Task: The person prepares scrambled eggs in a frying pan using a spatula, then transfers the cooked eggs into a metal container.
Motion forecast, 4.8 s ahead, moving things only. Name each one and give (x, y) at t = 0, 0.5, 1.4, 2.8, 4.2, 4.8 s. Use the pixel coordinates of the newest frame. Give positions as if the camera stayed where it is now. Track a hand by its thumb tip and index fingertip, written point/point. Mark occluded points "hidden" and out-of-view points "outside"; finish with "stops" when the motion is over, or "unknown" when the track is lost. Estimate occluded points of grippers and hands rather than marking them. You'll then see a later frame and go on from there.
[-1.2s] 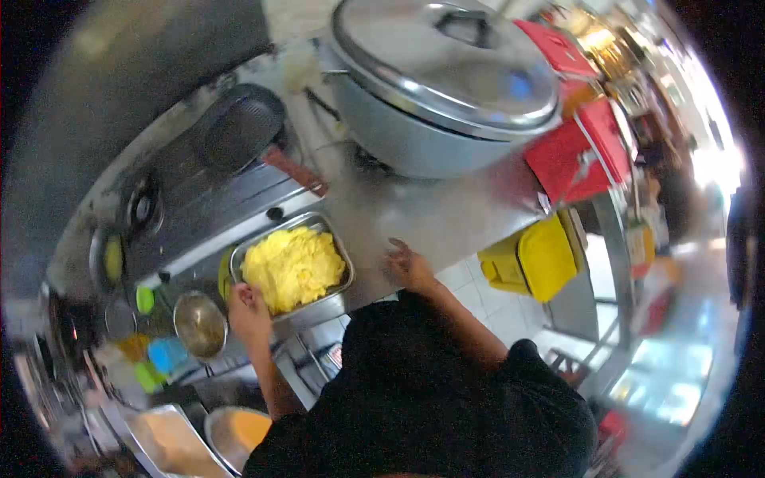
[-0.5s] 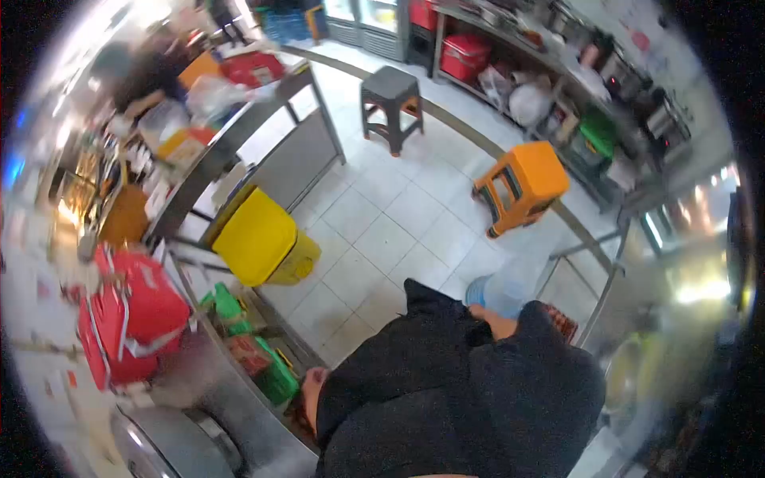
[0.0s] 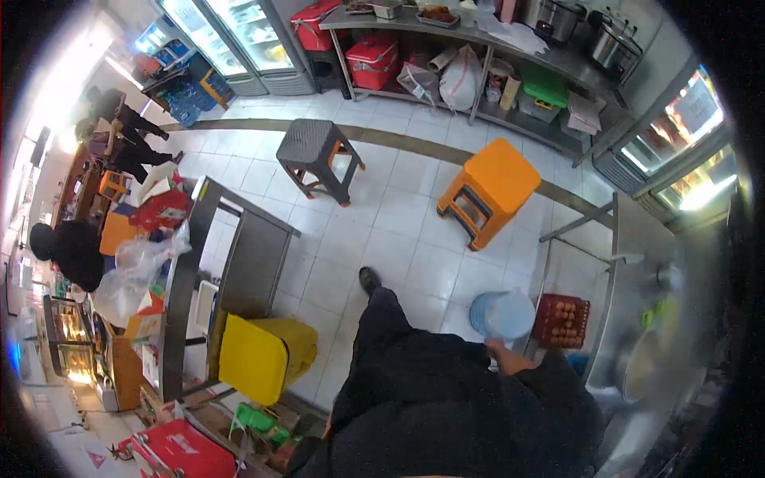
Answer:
sleeve of stacked paper cups: (443, 57) (443, 57) (443, 57) (443, 57) (412, 48) (404, 54)
left hand: (342, 382)/(343, 389) (321, 230)/(317, 242) (350, 119)/(346, 127) (402, 116)/(391, 116) (411, 51)/(412, 51) (398, 64)/(401, 69)
right hand: (486, 336)/(485, 339) (452, 197)/(454, 204) (446, 88)/(450, 104) (451, 93)/(458, 102) (445, 111)/(450, 119) (450, 115)/(456, 127)

